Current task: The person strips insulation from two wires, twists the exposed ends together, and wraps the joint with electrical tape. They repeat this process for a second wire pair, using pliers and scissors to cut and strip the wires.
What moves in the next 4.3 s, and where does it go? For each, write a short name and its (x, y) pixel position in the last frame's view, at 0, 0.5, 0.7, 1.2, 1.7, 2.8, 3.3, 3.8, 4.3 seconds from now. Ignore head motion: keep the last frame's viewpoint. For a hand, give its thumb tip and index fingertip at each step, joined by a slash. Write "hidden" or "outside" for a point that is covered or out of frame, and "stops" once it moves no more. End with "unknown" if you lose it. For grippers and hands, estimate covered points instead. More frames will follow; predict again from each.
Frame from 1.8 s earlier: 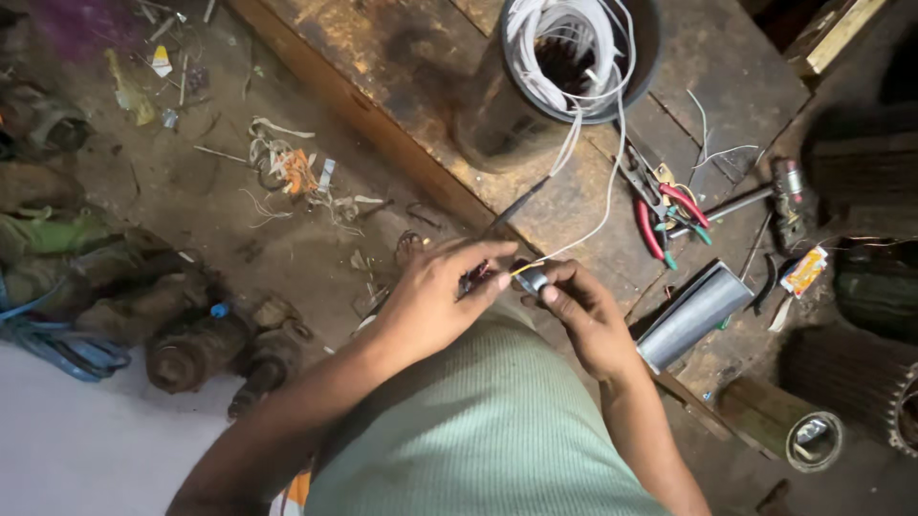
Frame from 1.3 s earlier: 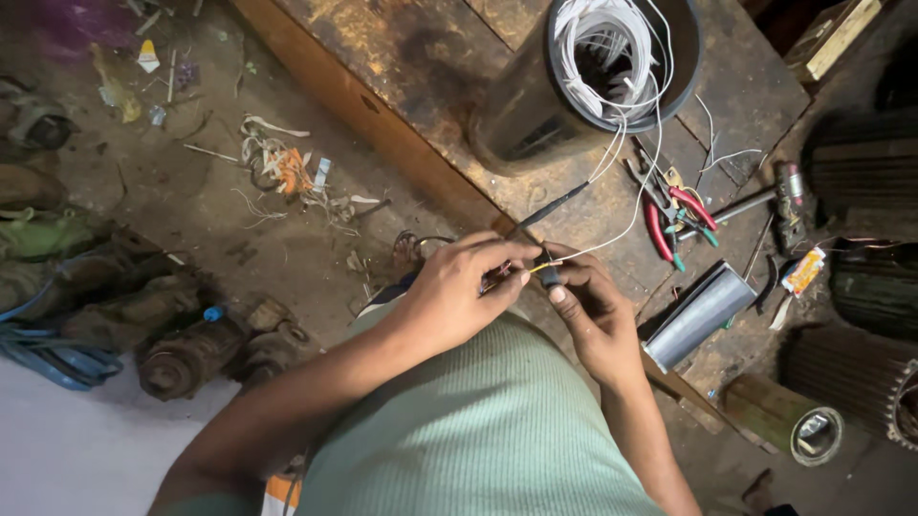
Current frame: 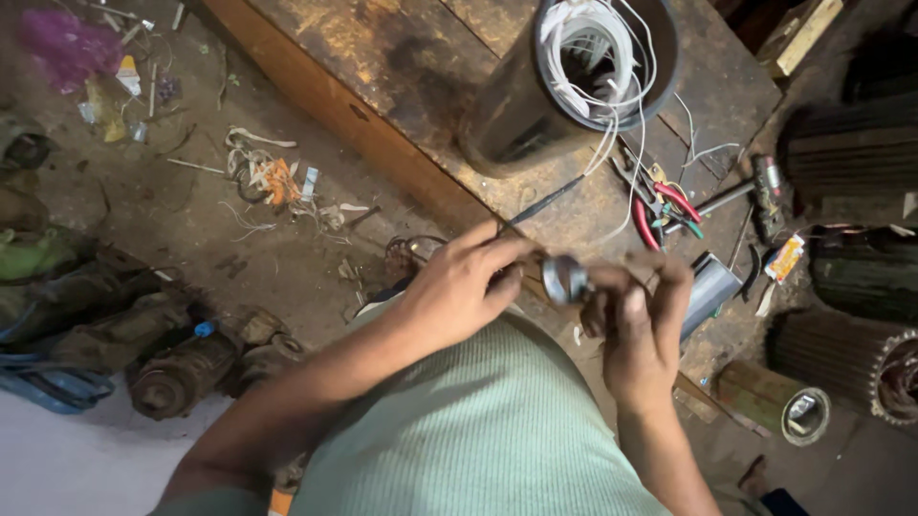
black electrical tape roll: (564, 278) (543, 237) (566, 285) (559, 235) (554, 230) (637, 380) (591, 253) stops
spliced white and yellow lead wires: (559, 258) (559, 250) (560, 258) (556, 248) (563, 254) (543, 221) (558, 246) (545, 211) (545, 211)
left hand: (521, 273)/(527, 252) (532, 259)/(524, 247) (521, 264)/(527, 243) (535, 251)/(527, 241) (540, 254)/(527, 249) (524, 213)/(517, 224) (530, 253)/(527, 237) (488, 242)/(482, 215) (475, 266)/(474, 258)
right hand: (623, 289)/(630, 257) (552, 272)/(569, 262) (594, 282)/(620, 276) (571, 263)/(586, 256) (566, 268)/(586, 242) (571, 315)/(542, 307) (580, 242)/(589, 224) (674, 185)/(680, 167) (703, 173)/(711, 163)

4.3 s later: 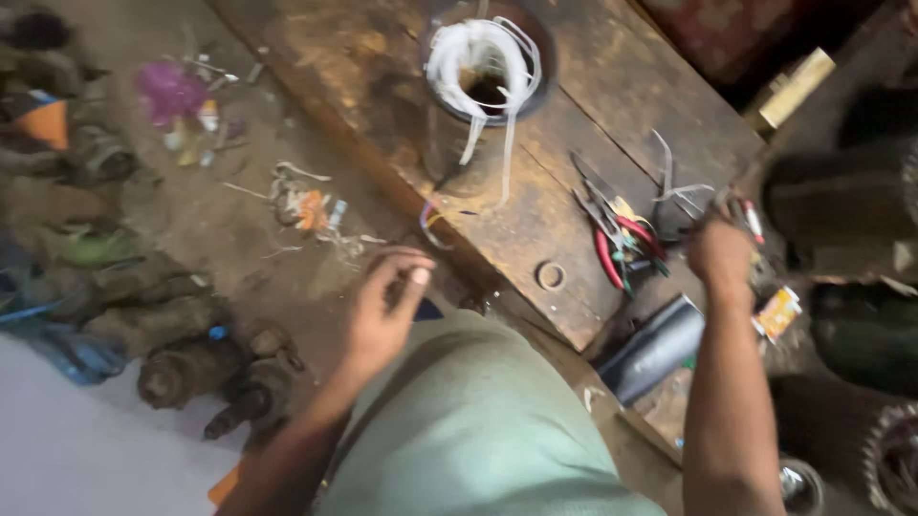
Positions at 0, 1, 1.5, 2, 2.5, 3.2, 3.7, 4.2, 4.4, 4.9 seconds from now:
spliced white and yellow lead wires: (468, 212) (468, 212) (468, 212) (468, 212) (468, 212) (468, 212) (468, 212) (468, 212) (468, 212) (468, 231)
dark rubber tape strip: hidden (523, 316) (524, 321) (519, 328) (529, 328) (526, 327) (526, 324) (549, 305) (552, 298) (501, 264)
left hand: (423, 274)/(426, 267) (511, 319)/(505, 307) (515, 325)/(515, 319) (511, 340)/(504, 324) (492, 340)/(484, 327) (519, 345)/(515, 328) (516, 339)/(513, 320) (509, 344)/(504, 327) (453, 235)/(433, 205) (458, 222)/(454, 204)
right hand: (689, 219)/(699, 210) (534, 321)/(544, 310) (533, 328)/(533, 312) (526, 328)/(525, 314) (571, 333)/(566, 326) (535, 338)/(541, 326) (540, 334)/(537, 311) (598, 300)/(602, 285) (555, 277)/(561, 255) (497, 228)/(495, 230)

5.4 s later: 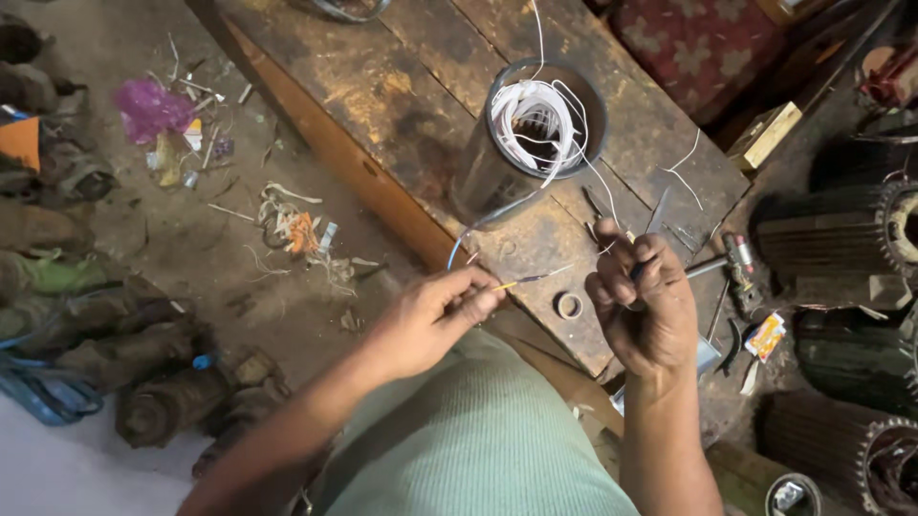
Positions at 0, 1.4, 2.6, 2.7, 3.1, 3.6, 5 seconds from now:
spliced white and yellow lead wires: (531, 278) (528, 301) (520, 302) (519, 305) (512, 308) (523, 306) (512, 299)
dark rubber tape strip: (635, 275) (526, 337) (516, 279) (519, 263) (528, 380) (515, 267) (510, 282)
left hand: (490, 288)/(491, 271) (499, 316)/(509, 296) (504, 317)/(512, 296) (500, 317)/(502, 301) (491, 321)/(502, 302) (511, 318)/(511, 301) (494, 311)/(492, 292)
right hand: (651, 271)/(639, 257) (527, 311)/(524, 307) (530, 282)/(529, 264) (542, 299)/(546, 266) (517, 318)/(519, 319) (541, 298)/(552, 268) (523, 271)/(524, 260)

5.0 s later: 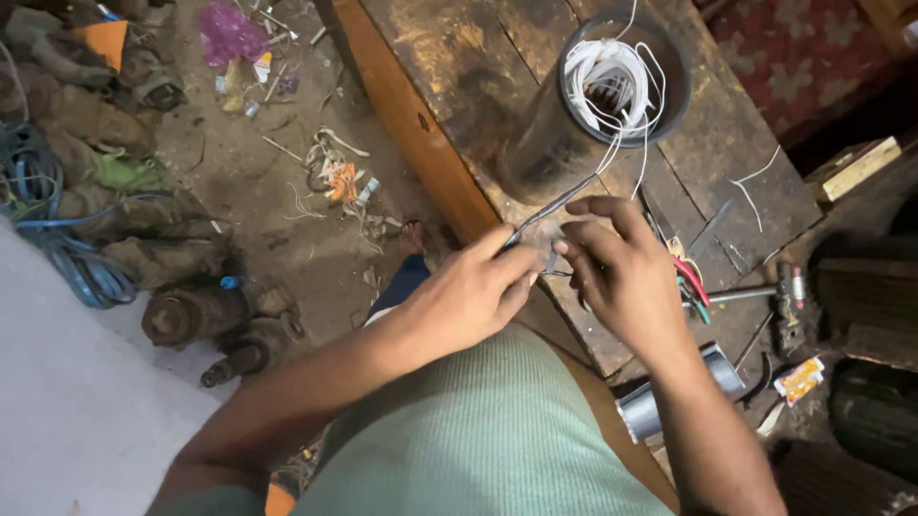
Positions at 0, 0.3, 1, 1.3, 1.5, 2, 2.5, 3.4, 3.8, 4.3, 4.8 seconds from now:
spliced white and yellow lead wires: (554, 272) (565, 278) (557, 285) (563, 282) (573, 282) (571, 294) (583, 279) (575, 278) (576, 290) (579, 277) (569, 287)
dark rubber tape strip: (552, 258) (556, 249) (557, 292) (565, 265) (567, 245) (569, 304) (578, 233) (571, 232) (569, 335) (573, 233) (572, 297)
left hand: (531, 282)/(533, 263) (542, 294)/(550, 269) (537, 292)/(550, 285) (538, 297)/(541, 281) (556, 300)/(563, 277) (551, 309)/(556, 289) (565, 299)/(572, 274) (560, 301)/(563, 272) (552, 298)/(559, 283) (559, 299)/(567, 271) (547, 301)/(553, 280)
right hand: (569, 249)/(573, 239) (566, 253)/(574, 238) (562, 283)/(555, 302) (581, 258)/(584, 241) (563, 236)/(583, 228) (568, 304)/(572, 317) (573, 239)/(587, 223) (563, 241)/(582, 226) (571, 295)/(576, 293) (572, 236)/(584, 223) (567, 299)/(574, 309)

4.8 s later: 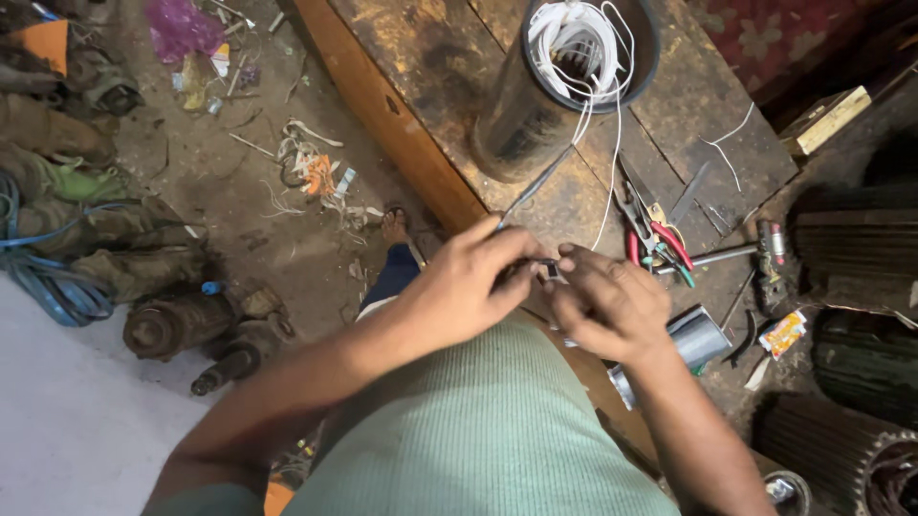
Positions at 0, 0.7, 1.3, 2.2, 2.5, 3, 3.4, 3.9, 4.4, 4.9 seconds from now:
spliced white and yellow lead wires: (549, 264) (550, 261) (555, 254) (549, 252) (543, 258) (556, 244) (546, 251) (549, 243) (540, 251) (547, 245)
dark rubber tape strip: (552, 274) (549, 283) (537, 224) (548, 249) (526, 304) (545, 215) (545, 268) (542, 210) (538, 260) (550, 227)
left hand: (528, 280)/(533, 258) (534, 273)/(536, 257) (543, 274)/(544, 251) (536, 269)/(538, 246) (527, 269)/(534, 249) (541, 264)/(543, 239) (527, 263)/(532, 243) (539, 264)/(539, 239) (521, 269)/(524, 243) (542, 259)/(543, 238)
right hand: (548, 276)/(555, 286) (559, 269)/(563, 263) (564, 218)/(567, 202) (561, 227)/(569, 206) (545, 277)/(551, 282) (550, 203)/(559, 187) (547, 270)/(556, 286) (559, 198)/(560, 184) (549, 256)/(552, 257) (574, 190)/(583, 179)

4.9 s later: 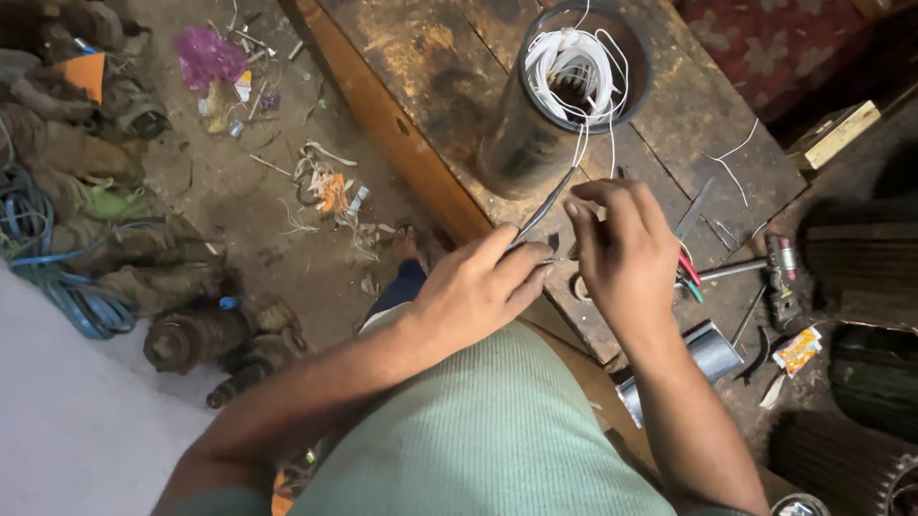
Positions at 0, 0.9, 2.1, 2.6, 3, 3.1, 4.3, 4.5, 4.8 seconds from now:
spliced white and yellow lead wires: (549, 261) (536, 262) (537, 266) (540, 256) (536, 254) (536, 263) stops
dark rubber tape strip: (552, 244) (534, 263) (546, 296) (541, 235) (531, 256) (533, 290) (538, 304) (536, 299) (550, 284)
right hand: (575, 208)/(584, 197) (567, 254)/(565, 229) (565, 273)/(567, 255) (562, 237)/(556, 218) (573, 243)/(572, 222) (567, 267)/(564, 248) (540, 293)/(546, 252) (548, 299)/(549, 293) (571, 300)/(580, 272)

